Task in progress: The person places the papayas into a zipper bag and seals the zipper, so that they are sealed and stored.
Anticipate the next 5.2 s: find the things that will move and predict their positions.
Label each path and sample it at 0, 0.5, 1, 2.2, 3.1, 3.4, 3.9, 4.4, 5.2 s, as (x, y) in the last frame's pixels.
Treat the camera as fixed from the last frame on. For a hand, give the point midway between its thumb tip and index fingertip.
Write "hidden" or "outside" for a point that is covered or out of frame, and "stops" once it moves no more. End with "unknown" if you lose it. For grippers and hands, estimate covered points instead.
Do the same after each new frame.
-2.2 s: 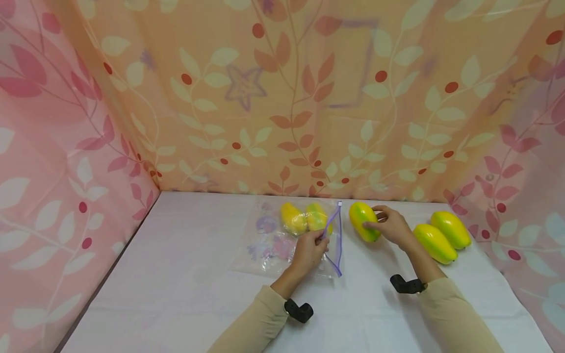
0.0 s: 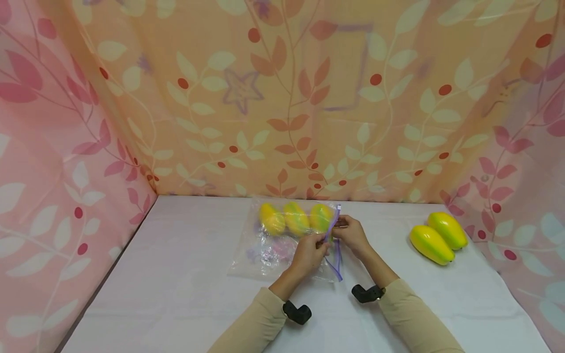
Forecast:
right hand: (332, 226) (333, 226) (347, 224) (403, 221) (435, 239) (435, 243) (436, 246) (435, 246) (432, 244)

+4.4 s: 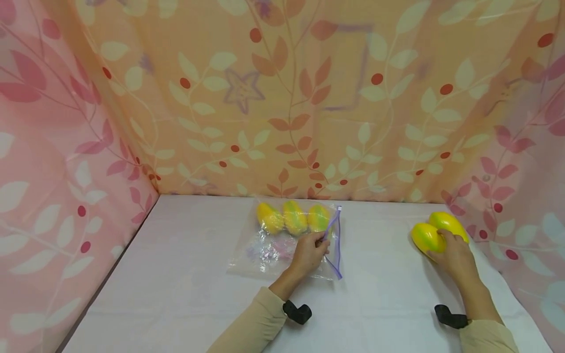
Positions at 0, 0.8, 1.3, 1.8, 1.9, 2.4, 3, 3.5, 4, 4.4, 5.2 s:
yellow-green papaya: (429, 241) (425, 244) (394, 244) (366, 249) (360, 251) (352, 257) (343, 262) (336, 260) (325, 259) (310, 255) (296, 249)
right hand: (436, 246) (433, 244) (400, 243) (371, 247) (365, 250) (355, 256) (341, 261) (340, 261) (329, 258) (331, 259) (365, 238)

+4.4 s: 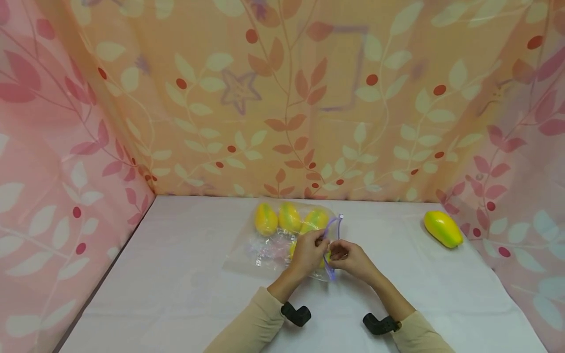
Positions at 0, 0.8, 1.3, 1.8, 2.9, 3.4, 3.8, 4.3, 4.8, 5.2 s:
yellow-green papaya: (307, 254) (293, 248) stops
right hand: (328, 259) (362, 237) (396, 219) (419, 209) unknown

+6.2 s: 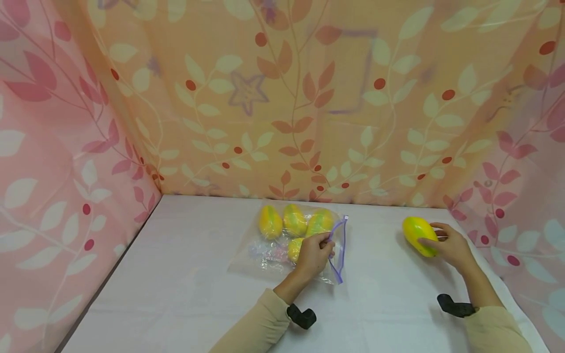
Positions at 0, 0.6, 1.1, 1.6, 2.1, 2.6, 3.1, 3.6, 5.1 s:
yellow-green papaya: (421, 237) (407, 237) (396, 237) (379, 241) (363, 253) (354, 256) (347, 259) (336, 260) (295, 254)
right hand: (426, 232) (411, 232) (398, 231) (382, 237) (364, 249) (354, 253) (343, 256) (337, 257) (341, 254)

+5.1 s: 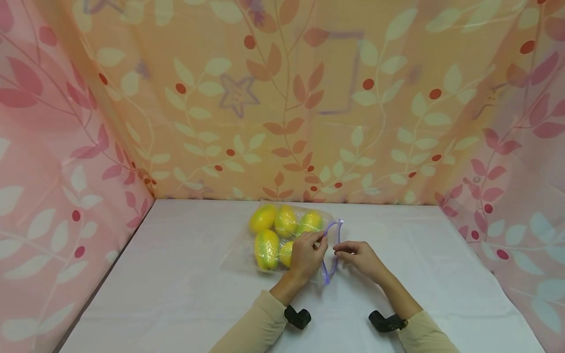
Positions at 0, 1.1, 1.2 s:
right hand: (335, 253) (347, 225) unknown

